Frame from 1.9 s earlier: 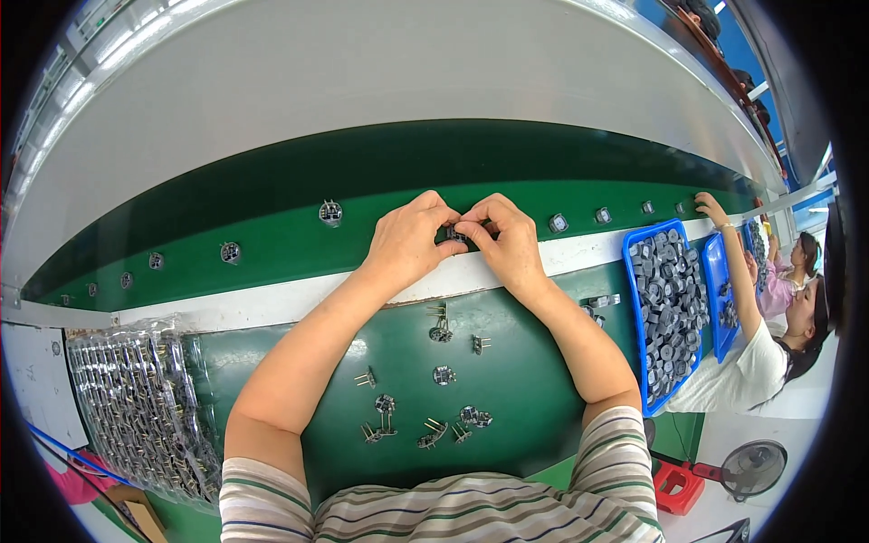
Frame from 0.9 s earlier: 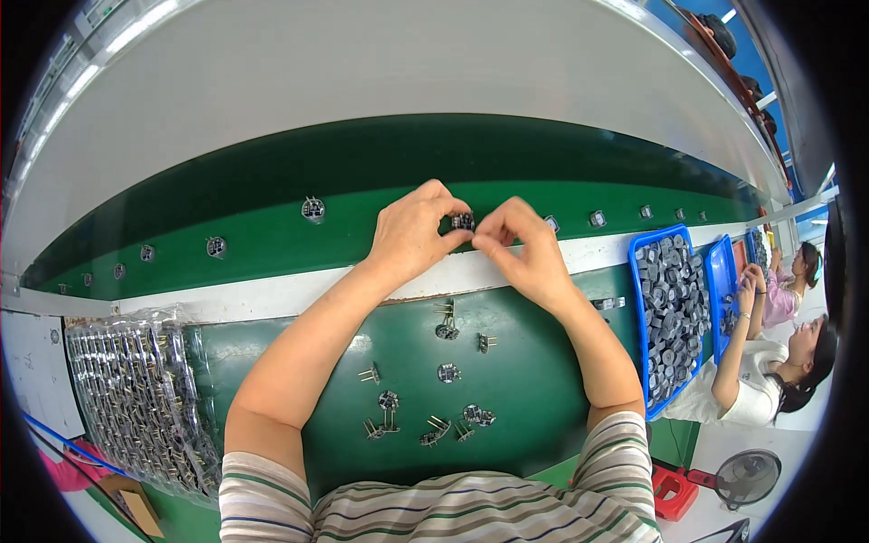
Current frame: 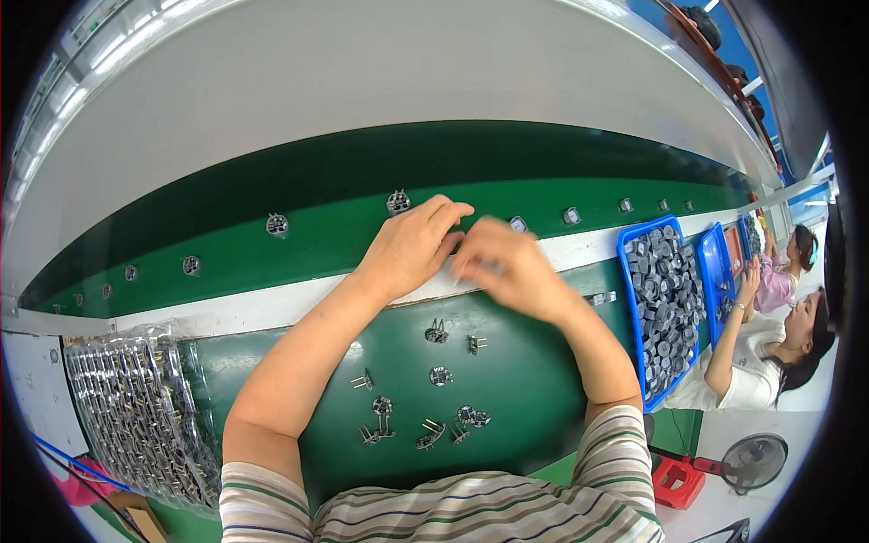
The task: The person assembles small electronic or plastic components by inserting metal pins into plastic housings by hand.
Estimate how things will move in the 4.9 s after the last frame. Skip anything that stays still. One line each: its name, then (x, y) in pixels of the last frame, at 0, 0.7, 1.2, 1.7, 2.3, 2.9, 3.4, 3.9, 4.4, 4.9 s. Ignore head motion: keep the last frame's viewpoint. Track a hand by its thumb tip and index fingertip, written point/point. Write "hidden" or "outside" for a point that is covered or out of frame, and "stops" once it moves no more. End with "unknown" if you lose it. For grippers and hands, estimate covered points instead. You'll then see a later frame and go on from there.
round grey plastic housing: (517, 225) (455, 232) (451, 232) (447, 235) (432, 212) (406, 209) stops
round grey plastic housing: (572, 216) (572, 216) (572, 216) (572, 216) (572, 216) (572, 216) (572, 216) (502, 228) (458, 231) (442, 236)
round circuit board with metal pins: (452, 279) (476, 233) (454, 229) (449, 234) (432, 210) (406, 207) stops
round circuit board with metal pins: (436, 334) (436, 334) (436, 334) (436, 334) (436, 334) (441, 304) (445, 279) (449, 253) (453, 227) (440, 233)
left hand: (456, 234)/(467, 214) (460, 249)/(461, 212) (453, 246)/(447, 222) (455, 248)/(444, 229) (441, 224)/(432, 204) (461, 241)/(471, 228) (461, 238)/(468, 229) (464, 249)/(465, 223) (455, 246)/(450, 221) (448, 249)/(443, 225)
right hand: (466, 270)/(461, 265) (470, 224)/(467, 220) (465, 222)/(466, 219) (457, 227)/(465, 224) (455, 326)/(455, 311) (471, 311)/(468, 301) (476, 305)/(465, 294) (506, 216)/(507, 216) (459, 220)/(462, 216) (448, 226)/(455, 223)

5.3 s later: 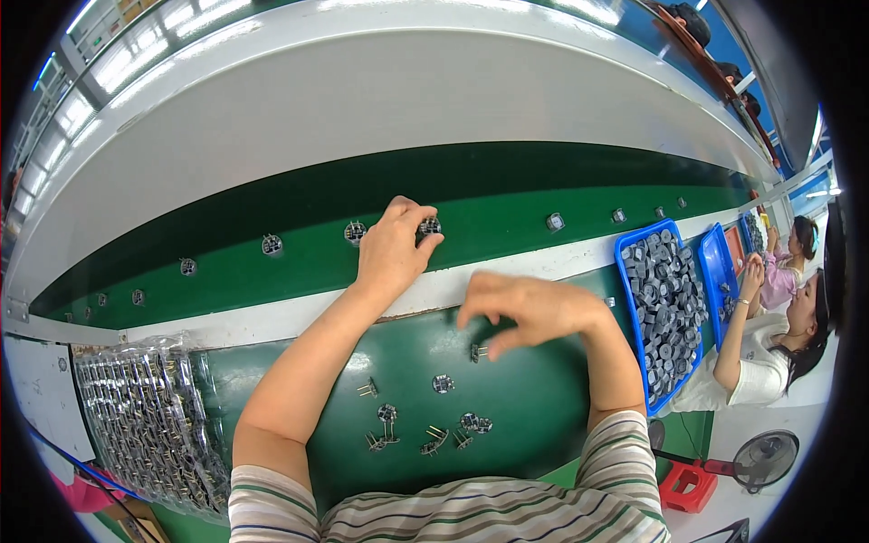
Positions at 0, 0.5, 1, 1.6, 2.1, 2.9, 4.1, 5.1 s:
round grey plastic housing: hidden hidden hidden (579, 315) (504, 351) (464, 296) (447, 256) (414, 230)
round grey plastic housing: hidden hidden hidden (592, 316) (518, 346) (482, 306) (469, 256) (480, 323)
round circuit board with metal pins: (477, 352) (463, 305) hidden hidden hidden hidden hidden (414, 227)
round circuit board with metal pins: (443, 384) (443, 384) (443, 384) (443, 384) (443, 384) (443, 384) (443, 384) (480, 322)
left hand: (439, 240)/(432, 216) (458, 265)/(465, 256) (463, 267)/(465, 260) (467, 269)/(469, 256) (492, 363)/(501, 303) (469, 312)/(483, 290) (475, 286)/(471, 259) (473, 281)/(458, 268)
right hand: (488, 333)/(474, 312) (469, 309)/(467, 296) (472, 319)/(463, 311) (581, 333)/(585, 333) (511, 330)/(516, 324) (489, 272)/(495, 277) (484, 278)/(494, 267) (497, 297)/(495, 291)

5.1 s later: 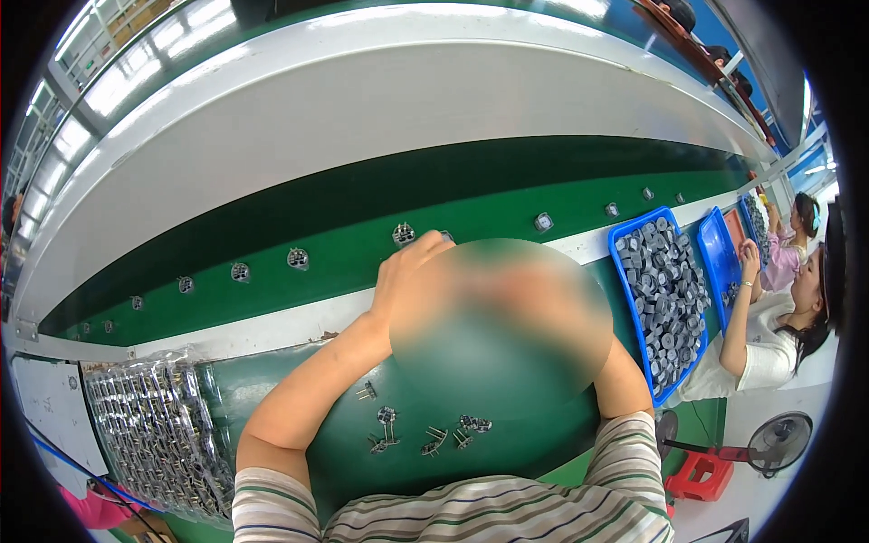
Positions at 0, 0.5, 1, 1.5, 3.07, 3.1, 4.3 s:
round grey plastic housing: (466, 310) (470, 335) stops
round grey plastic housing: (445, 236) (437, 242) (430, 246) (431, 251) (325, 293) stops
round circuit board with metal pins: (472, 326) (489, 291) (485, 296) (440, 250) (325, 291) stops
bunch of pinned circuit boards: (428, 433) (428, 433) (428, 433) (428, 433) (428, 433) (428, 433) (406, 420)
left hand: (465, 283)/(449, 271) (478, 275)/(472, 262) (427, 262)/(418, 235) (447, 264)/(434, 242) (471, 279)/(473, 270) (470, 280)/(472, 270) (476, 270)/(479, 263)
right hand: (489, 297)/(487, 291) (498, 285)/(496, 280) (487, 291)/(491, 284) (450, 239)/(453, 238) (487, 340)/(481, 318) (485, 341)/(480, 316) (405, 470)/(383, 449)

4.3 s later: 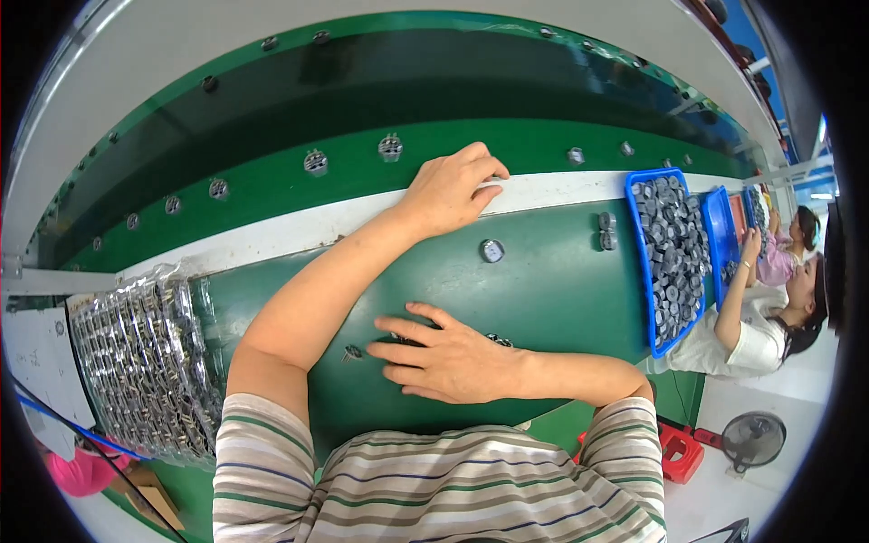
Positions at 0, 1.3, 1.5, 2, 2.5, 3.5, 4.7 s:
round grey plastic housing: (561, 142) (561, 142) (561, 142) (561, 142) (461, 154) (448, 156) (333, 154)
round circuit board with metal pins: hidden (498, 280) (498, 280) (535, 242) (533, 237) (538, 237) (526, 220)
bunch of pinned circuit boards: (414, 342) (501, 304) (496, 313) stops
left hand: (497, 187)/(500, 181) (450, 148)/(469, 124) (448, 148)/(468, 128) (434, 165)/(454, 140) (450, 165)/(455, 133) (456, 176)/(446, 151) (468, 176)/(476, 132)
right hand: (411, 398)/(390, 373) (444, 365)/(417, 343) (528, 295)/(518, 283) (539, 253)/(553, 258) (529, 280)/(527, 272) (464, 144)/(466, 145) (533, 223)/(533, 215)

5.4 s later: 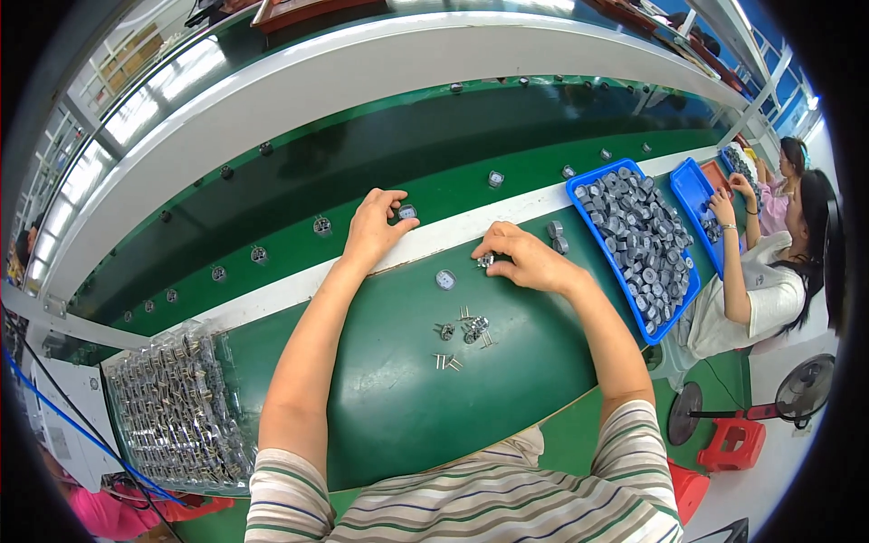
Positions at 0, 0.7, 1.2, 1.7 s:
round grey plastic housing: (407, 213) (392, 214) (385, 220) (377, 217)
round circuit board with metal pins: (485, 259) (476, 247) (408, 215) (395, 208)
right hand: (491, 270)/(479, 258) (473, 243)/(477, 234) (406, 209)/(408, 206) (417, 205)/(420, 198)

